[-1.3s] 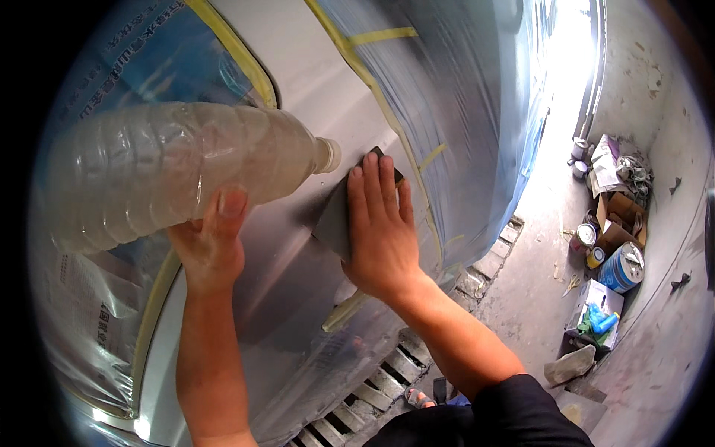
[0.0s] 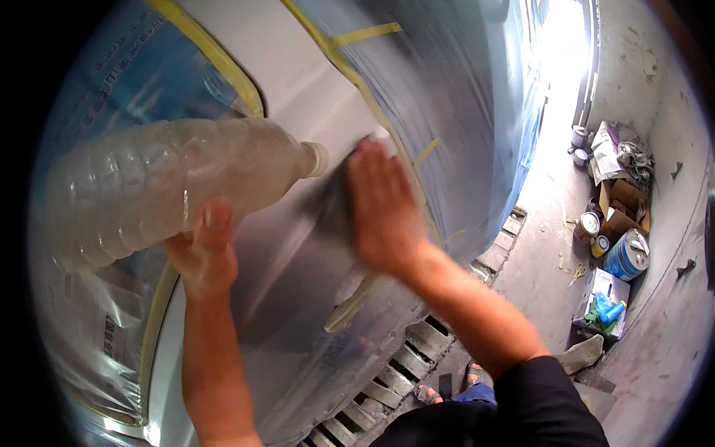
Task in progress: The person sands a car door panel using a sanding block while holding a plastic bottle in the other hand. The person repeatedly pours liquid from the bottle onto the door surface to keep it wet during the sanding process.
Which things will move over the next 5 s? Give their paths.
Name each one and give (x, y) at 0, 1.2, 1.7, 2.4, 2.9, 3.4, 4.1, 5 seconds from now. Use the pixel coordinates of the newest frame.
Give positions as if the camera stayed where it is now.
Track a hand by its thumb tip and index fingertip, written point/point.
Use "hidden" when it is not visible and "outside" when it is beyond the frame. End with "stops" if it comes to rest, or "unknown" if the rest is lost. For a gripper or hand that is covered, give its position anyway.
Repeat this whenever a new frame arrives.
clear plastic water bottle: (179, 184) (175, 213) (183, 215) (180, 218) (186, 210) (180, 196) (186, 149) (189, 159)
dark grey sandpaper block: (349, 201) (390, 209) (393, 209) (390, 205) (399, 205) (367, 211) (329, 191) (331, 196)
left hand: (215, 204)/(176, 162) (192, 258)/(165, 212) (203, 256)/(174, 217) (208, 250)/(180, 220) (222, 246)/(191, 221) (224, 225)/(198, 203) (238, 163)/(203, 122) (216, 172)/(176, 134)
right hand: (353, 215)/(354, 164) (394, 209)/(356, 196) (390, 201)/(354, 197) (393, 193)/(355, 191) (395, 202)/(355, 190) (373, 215)/(359, 168) (324, 216)/(350, 159) (318, 218)/(346, 158)

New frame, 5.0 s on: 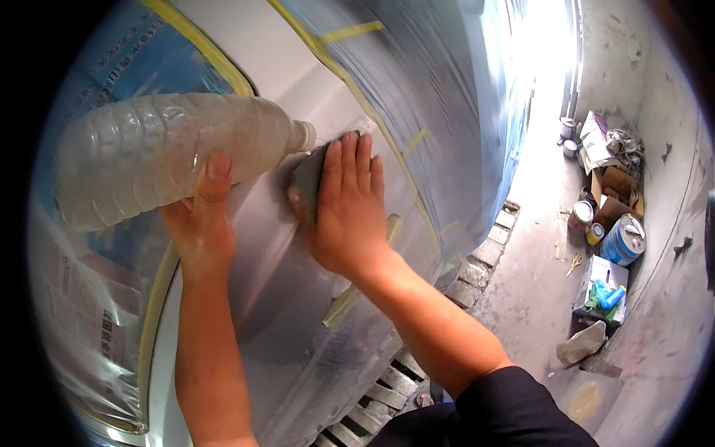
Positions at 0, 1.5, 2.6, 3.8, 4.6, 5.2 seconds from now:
clear plastic water bottle: (179, 151) (166, 157) (170, 158) (169, 160) (172, 162) (171, 165)
dark grey sandpaper block: (318, 184) (309, 207) (316, 205) (298, 226) (361, 186) (352, 200)
left hand: (205, 161)/(166, 129) (210, 170)/(176, 133) (214, 173)/(172, 136) (205, 175)/(173, 136) (201, 174)/(164, 137) (195, 178)/(163, 141)
right hand: (307, 208)/(331, 147) (321, 219)/(328, 166) (331, 215)/(335, 153) (312, 229)/(316, 171) (365, 199)/(358, 135) (360, 203)/(327, 163)

